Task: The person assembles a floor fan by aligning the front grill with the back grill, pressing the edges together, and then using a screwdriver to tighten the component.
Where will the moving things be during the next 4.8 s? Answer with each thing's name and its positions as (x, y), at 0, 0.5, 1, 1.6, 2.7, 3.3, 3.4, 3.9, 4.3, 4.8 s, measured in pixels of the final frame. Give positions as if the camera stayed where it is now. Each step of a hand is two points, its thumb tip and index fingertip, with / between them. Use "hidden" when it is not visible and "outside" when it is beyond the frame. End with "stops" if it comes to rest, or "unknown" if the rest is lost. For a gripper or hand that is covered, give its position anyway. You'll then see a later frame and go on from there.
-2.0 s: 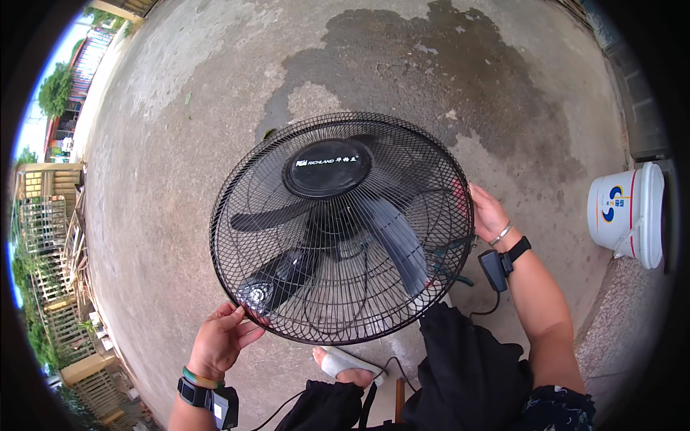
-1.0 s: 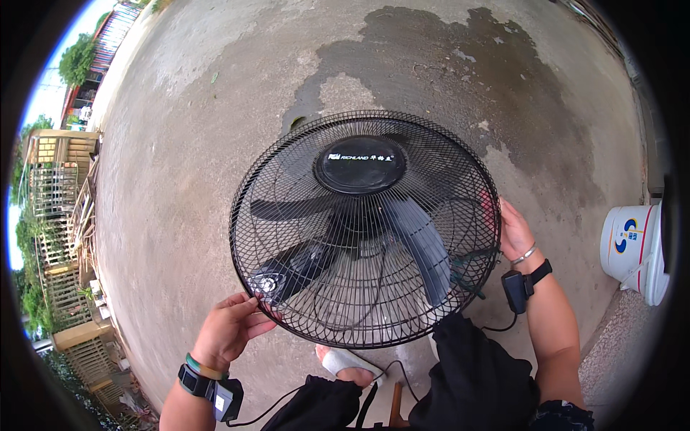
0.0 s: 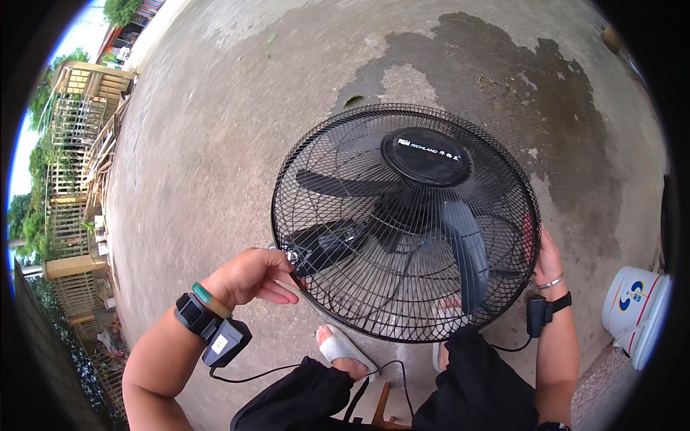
black electric fan with wire grill: (404, 221) (402, 226) (396, 229) (396, 236) (432, 235) (433, 234) (435, 233) (421, 224) (393, 224) (398, 224)
left hand: (287, 264)/(298, 275) (295, 272)/(300, 283) (293, 273)/(305, 283) (289, 268)/(304, 279) (282, 261)/(297, 268) (282, 259)/(298, 268) (282, 261)/(297, 269) (285, 266)/(302, 275) (284, 257)/(293, 248) (295, 169)/(305, 174)

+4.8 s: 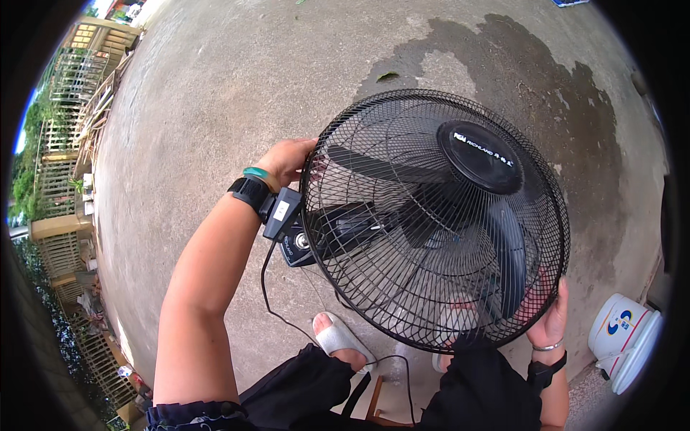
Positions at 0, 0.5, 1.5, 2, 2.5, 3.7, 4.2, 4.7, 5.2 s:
black electric fan with wire grill: (431, 219) (430, 219) (444, 223) (439, 223) (424, 231) (452, 224) (448, 225) (455, 225) (466, 232)
left hand: (315, 140)/(325, 148) (322, 134)/(328, 135) (306, 146)/(309, 153) (305, 151)/(302, 154) (308, 149)/(311, 155) (298, 153)/(308, 139) (289, 154)/(304, 139) (292, 152)/(303, 145) (287, 214)/(307, 215)
right hand: (564, 277)/(543, 265) (562, 282)/(541, 267) (566, 274)/(544, 262) (567, 275)/(545, 262) (573, 275)/(552, 263) (577, 230)/(548, 231) (566, 227)/(547, 228) (568, 230)/(546, 229) (565, 259)/(540, 249)

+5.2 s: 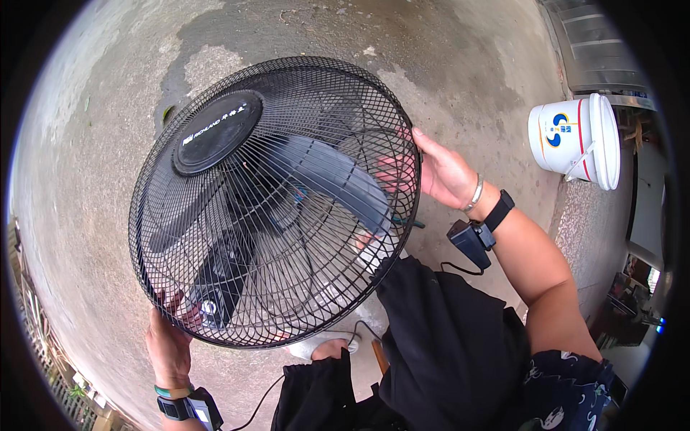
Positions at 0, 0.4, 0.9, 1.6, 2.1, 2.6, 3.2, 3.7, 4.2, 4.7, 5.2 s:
black electric fan with wire grill: (274, 201) (277, 199) (266, 221) (231, 228) (233, 235) (230, 240) (233, 235) (256, 252) (242, 255) (222, 255) (252, 230)
left hand: (155, 304)/(172, 289) (160, 309)/(176, 294) (188, 314)/(213, 301) (195, 289)/(175, 284) (227, 312)/(237, 304) (237, 337)/(260, 308) (223, 330)/(251, 304) (240, 317)/(259, 301) (223, 312)/(246, 305) (272, 356)/(290, 357) (288, 376)/(302, 383)
right hand: (417, 129)/(384, 142) (419, 142)/(389, 154) (417, 149)/(391, 167) (405, 187)/(396, 191) (408, 172)/(392, 178) (410, 174)/(390, 181) (410, 176)/(391, 183) (409, 176)/(395, 184) (413, 186)/(406, 197) outside/(366, 2) (268, 56)/(282, 76)

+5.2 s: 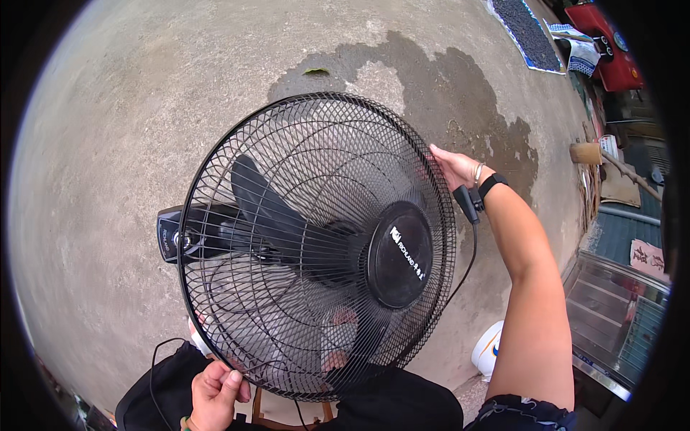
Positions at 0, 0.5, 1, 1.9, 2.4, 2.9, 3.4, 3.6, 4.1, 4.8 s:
black electric fan with wire grill: (318, 244) (317, 250) (319, 253) (312, 256) (321, 253) (321, 250) (324, 249) (322, 252) (315, 253) (306, 250)
left hand: (236, 371)/(239, 383) (243, 380)/(247, 376) (233, 372)/(233, 378) (238, 369)/(230, 354) (203, 255)/(198, 258) (185, 211)/(192, 204) (250, 117)/(258, 134) (246, 118)/(255, 135) (242, 123)/(251, 134) (263, 101)/(274, 100)
right hand: (432, 148)/(418, 165) (431, 148)/(418, 164) (431, 149)/(413, 168) (435, 143)/(416, 158) (438, 146)/(420, 158) (437, 147)/(417, 163) (433, 163)/(418, 172) (426, 168)/(413, 177) (426, 167)/(414, 179) (432, 173)/(417, 179)

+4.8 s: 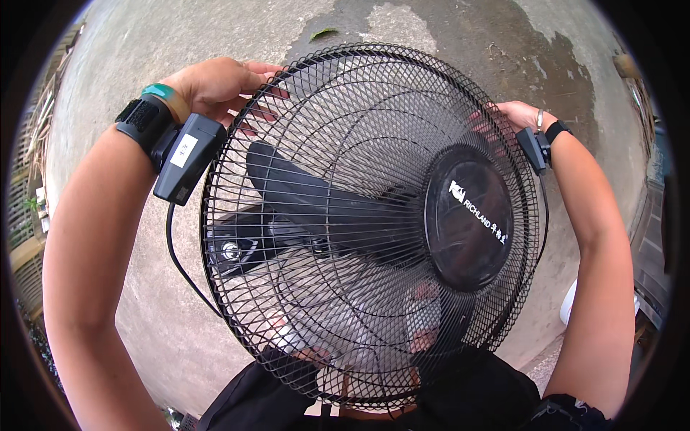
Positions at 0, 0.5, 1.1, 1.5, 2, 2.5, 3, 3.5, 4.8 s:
black electric fan with wire grill: (369, 224) (380, 214) (373, 217) (383, 190) (400, 140) (408, 142) (398, 137) (392, 133) (404, 142)
left hand: (266, 78)/(281, 73) (242, 94)/(262, 83) (238, 98)/(258, 87) (232, 100)/(250, 96) (235, 115)/(250, 127) (263, 168)/(275, 182) (287, 170)/(301, 182) (293, 165)/(302, 170) (327, 189)/(328, 186)
right hand: (490, 108)/(476, 118) (510, 148)/(494, 154) (512, 163)/(495, 174) (522, 184)/(502, 180) (517, 169)/(494, 166) (509, 190)/(483, 189) (492, 205)/(480, 203) (488, 210)/(481, 215) (475, 216)/(463, 214)

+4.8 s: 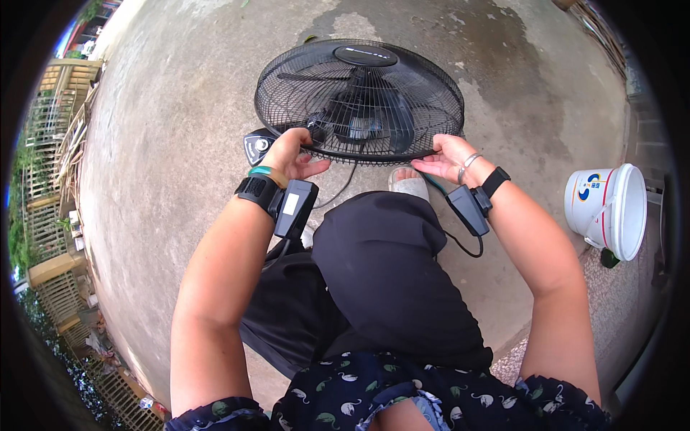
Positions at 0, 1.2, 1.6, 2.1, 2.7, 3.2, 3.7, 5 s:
black electric fan with wire grill: (358, 103) (369, 101) (375, 102) (377, 101) (347, 103) (356, 105) (354, 110) (354, 102)
left hand: (313, 140)/(316, 141) (296, 144)/(302, 147) (294, 143)/(301, 148) (287, 145)/(293, 149) (271, 142)/(276, 146) (248, 110)/(253, 118) (256, 109)/(267, 115) (257, 111)/(258, 112)
right hand: (429, 145)/(422, 147) (461, 140)/(449, 146) (445, 133)/(440, 137) (447, 135)/(443, 135) (456, 123)/(448, 132) (473, 97)/(462, 109) (466, 97)/(450, 103) (462, 93)/(449, 100)

